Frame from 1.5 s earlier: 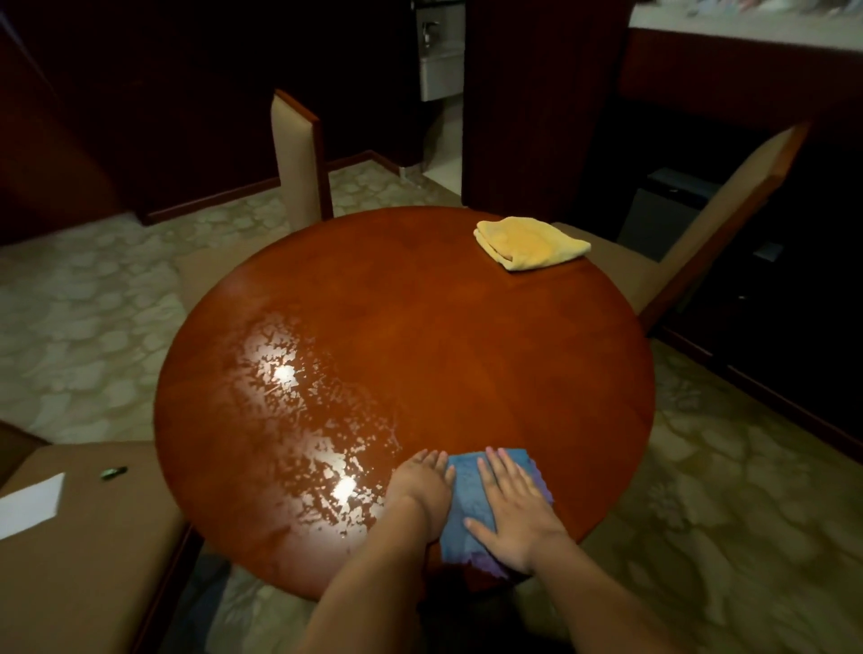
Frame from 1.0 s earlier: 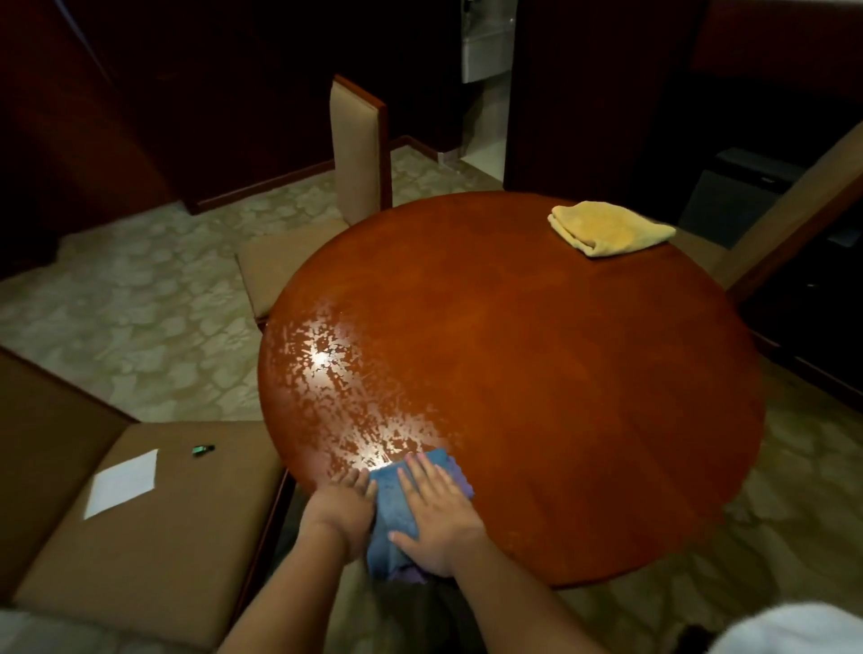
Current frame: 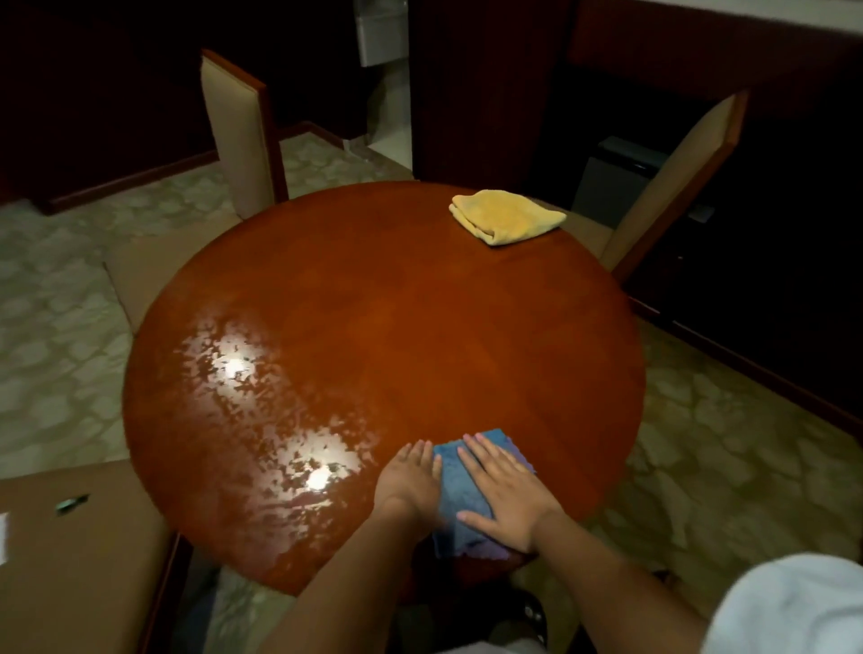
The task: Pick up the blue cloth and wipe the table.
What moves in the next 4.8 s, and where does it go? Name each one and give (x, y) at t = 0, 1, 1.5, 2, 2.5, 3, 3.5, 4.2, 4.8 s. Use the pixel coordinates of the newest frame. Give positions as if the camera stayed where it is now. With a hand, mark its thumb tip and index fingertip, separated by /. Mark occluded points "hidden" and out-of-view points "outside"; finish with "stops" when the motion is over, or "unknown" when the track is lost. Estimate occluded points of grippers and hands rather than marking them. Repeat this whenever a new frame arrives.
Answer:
blue and purple cloth: (477, 492) (591, 338) (570, 260) (545, 314) (479, 346) (404, 243) (383, 251) (444, 426) (406, 430)
left hand: (453, 505)/(443, 440) (586, 345)/(562, 305) (562, 275)/(541, 242) (533, 333)/(511, 292) (469, 368)/(442, 320) (400, 258)/(373, 227) (381, 268)/(348, 240) (438, 457)/(394, 401) (403, 461)/(352, 411)
right hand: (454, 510)/(459, 440) (582, 349)/(574, 322) (569, 259)/(553, 239) (549, 306)/(527, 287) (467, 349)/(457, 330) (393, 247)/(383, 221) (373, 254)/(363, 229) (438, 438)/(413, 394) (396, 446)/(388, 419)

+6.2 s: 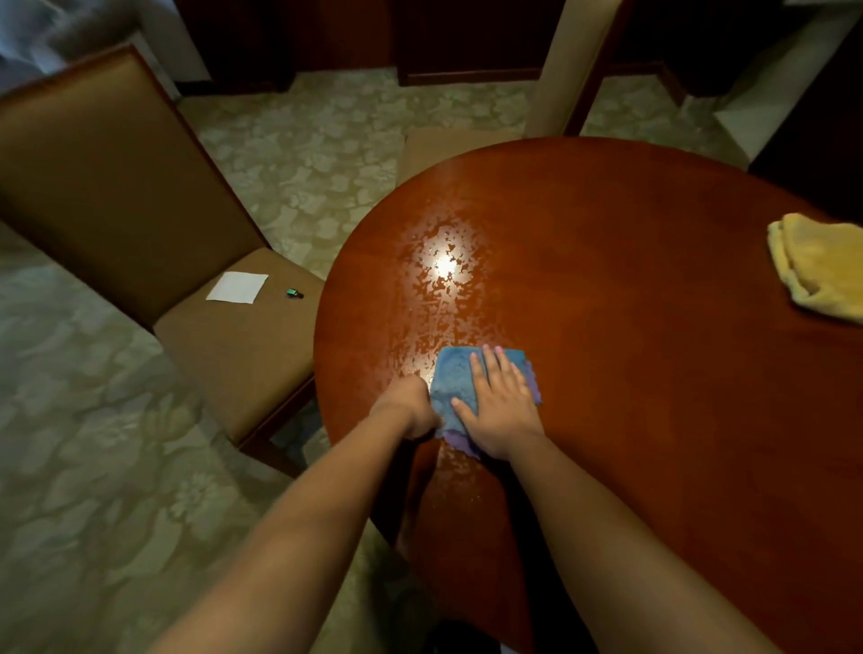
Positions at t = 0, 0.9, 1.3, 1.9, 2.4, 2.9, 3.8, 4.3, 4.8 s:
blue and purple cloth: (480, 398) (396, 409) (396, 412) (530, 346) (544, 225) (496, 179) (486, 390) (543, 474) (648, 486)
left hand: (442, 421)/(425, 417) (352, 398)/(359, 378) (377, 439)/(375, 377) (504, 362)/(511, 307) (529, 239)/(530, 197) (481, 195)/(477, 162) (468, 413)/(464, 350) (520, 496)/(526, 419) (619, 506)/(617, 425)
right hand: (453, 395)/(477, 349) (372, 427)/(384, 361) (377, 432)/(387, 362) (513, 350)/(526, 304) (528, 225)/(542, 190) (483, 182)/(488, 153) (468, 407)/(471, 347) (530, 504)/(530, 418) (644, 514)/(626, 426)

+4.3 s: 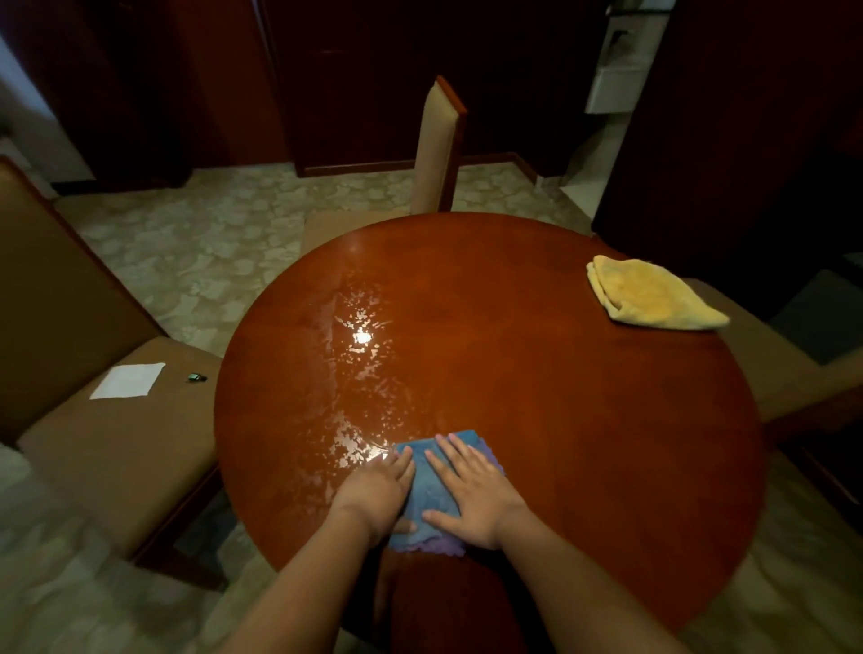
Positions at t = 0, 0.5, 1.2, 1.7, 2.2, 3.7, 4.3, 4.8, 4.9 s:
blue and purple cloth: (440, 490) (525, 479) (559, 456) (542, 460) (504, 479) (538, 473) (588, 448) (585, 450) (576, 454)
left hand: (423, 515)/(421, 445) (507, 504)/(496, 435) (531, 479)/(525, 419) (515, 479)/(505, 465) (456, 486)/(448, 479) (527, 499)/(494, 444) (576, 470)/(546, 422) (541, 441)/(533, 436) (534, 447)/(526, 450)
right hand: (425, 514)/(425, 444) (519, 500)/(503, 434) (568, 470)/(537, 412) (524, 468)/(519, 418) (470, 486)/(472, 440) (554, 494)/(531, 420) (600, 462)/(580, 398) (585, 462)/(586, 420) (573, 467)/(571, 422)

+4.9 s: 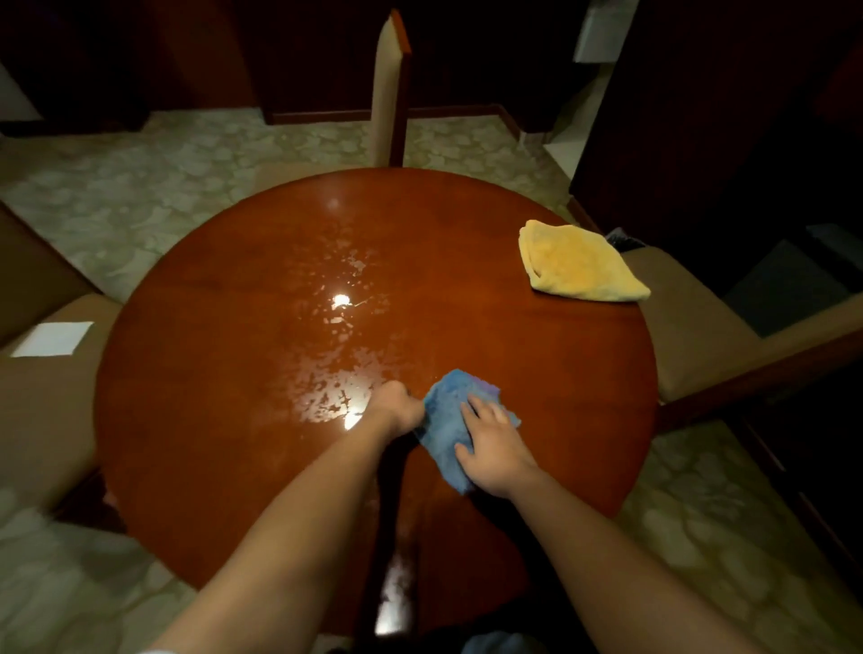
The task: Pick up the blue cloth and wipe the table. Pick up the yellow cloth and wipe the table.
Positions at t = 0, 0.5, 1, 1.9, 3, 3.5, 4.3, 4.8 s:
blue and purple cloth: (461, 425) (334, 454) (326, 463) (486, 440) (614, 334) stops
yellow cloth: (576, 263) (576, 263) (576, 263) (576, 263) (576, 263) (578, 261) (574, 266) (530, 220)
left hand: (418, 418)/(412, 420) (294, 473)/(283, 479) (306, 487)/(311, 432) (469, 462)/(466, 409) (594, 348)/(592, 313) (563, 266)/(559, 260) (562, 256)/(553, 244) (546, 178)/(536, 171)
right hand: (454, 438)/(463, 394) (308, 472)/(322, 434) (327, 498)/(336, 432) (496, 479)/(486, 415) (634, 350)/(611, 319) (624, 277)/(620, 268) (631, 271)/(627, 262) (568, 231)/(555, 248)

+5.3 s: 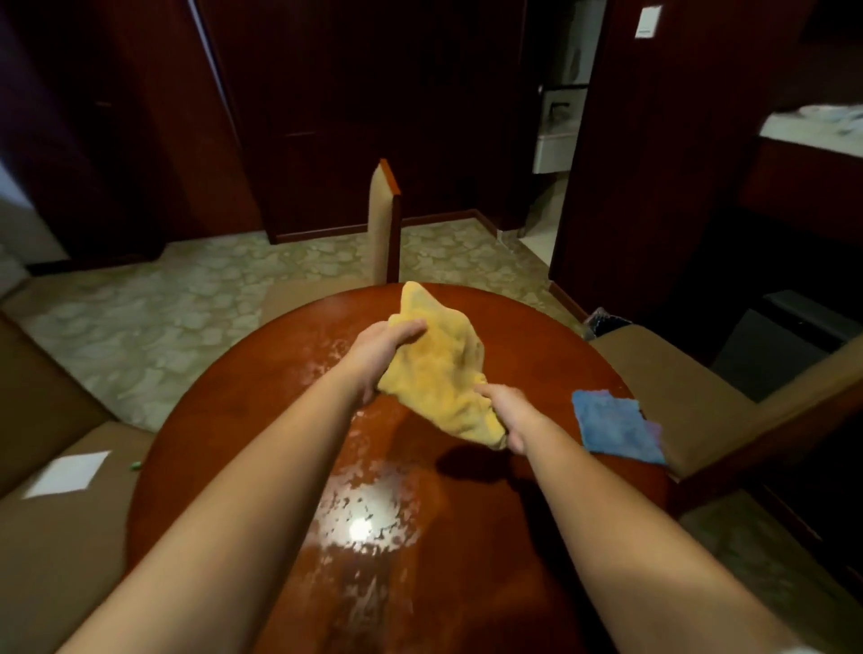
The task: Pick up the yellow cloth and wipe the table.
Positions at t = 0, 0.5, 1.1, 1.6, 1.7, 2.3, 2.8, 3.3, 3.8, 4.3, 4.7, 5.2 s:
yellow cloth: (438, 367) (349, 545) (367, 621) (376, 621) (375, 615) (372, 553) (372, 578) (373, 515) (377, 598) (380, 556) (380, 510) (394, 636)
left hand: (428, 325)/(419, 332) (289, 545)/(292, 490) (302, 623)/(300, 571) (355, 629)/(345, 598) (359, 626)/(349, 583) (358, 562)/(352, 518) (359, 570)/(356, 549) (364, 502)/(361, 491) (372, 592)/(357, 600) (373, 541)/(361, 548) (371, 497)/(358, 510) (386, 630)/(371, 637)
right hand: (470, 388)/(465, 396) (407, 517)/(407, 497) (426, 592)/(426, 564) (377, 630)/(385, 580) (377, 620)/(383, 569) (377, 562)/(382, 514) (377, 584)/(388, 555) (378, 507)/(387, 488) (381, 600)/(397, 583) (383, 549)/(394, 530) (384, 501)/(401, 493) (400, 636)/(422, 617)

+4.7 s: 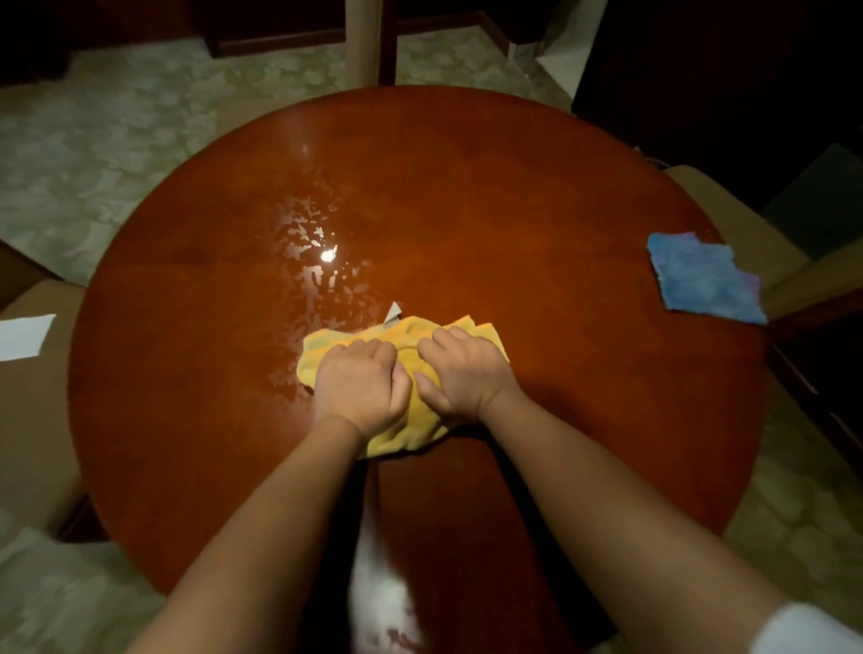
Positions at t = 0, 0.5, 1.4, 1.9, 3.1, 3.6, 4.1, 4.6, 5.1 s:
yellow cloth: (405, 380) (438, 528) (456, 456) (510, 504) (545, 494) (558, 436) (571, 334) (583, 444) (589, 494)
left hand: (396, 367)/(380, 382) (434, 521)/(415, 528) (454, 447)/(435, 455) (519, 496)/(494, 494) (545, 488)/(521, 489) (561, 425)/(543, 426) (572, 319)/(556, 324) (586, 431)/(562, 435) (602, 483)/(576, 479)
right hand: (415, 372)/(433, 361) (451, 526)/(472, 501) (473, 452)/(490, 437) (534, 503)/(539, 482) (568, 490)/(584, 492) (580, 427)/(588, 416) (594, 320)/(596, 320) (608, 435)/(619, 437) (616, 489)/(621, 477)

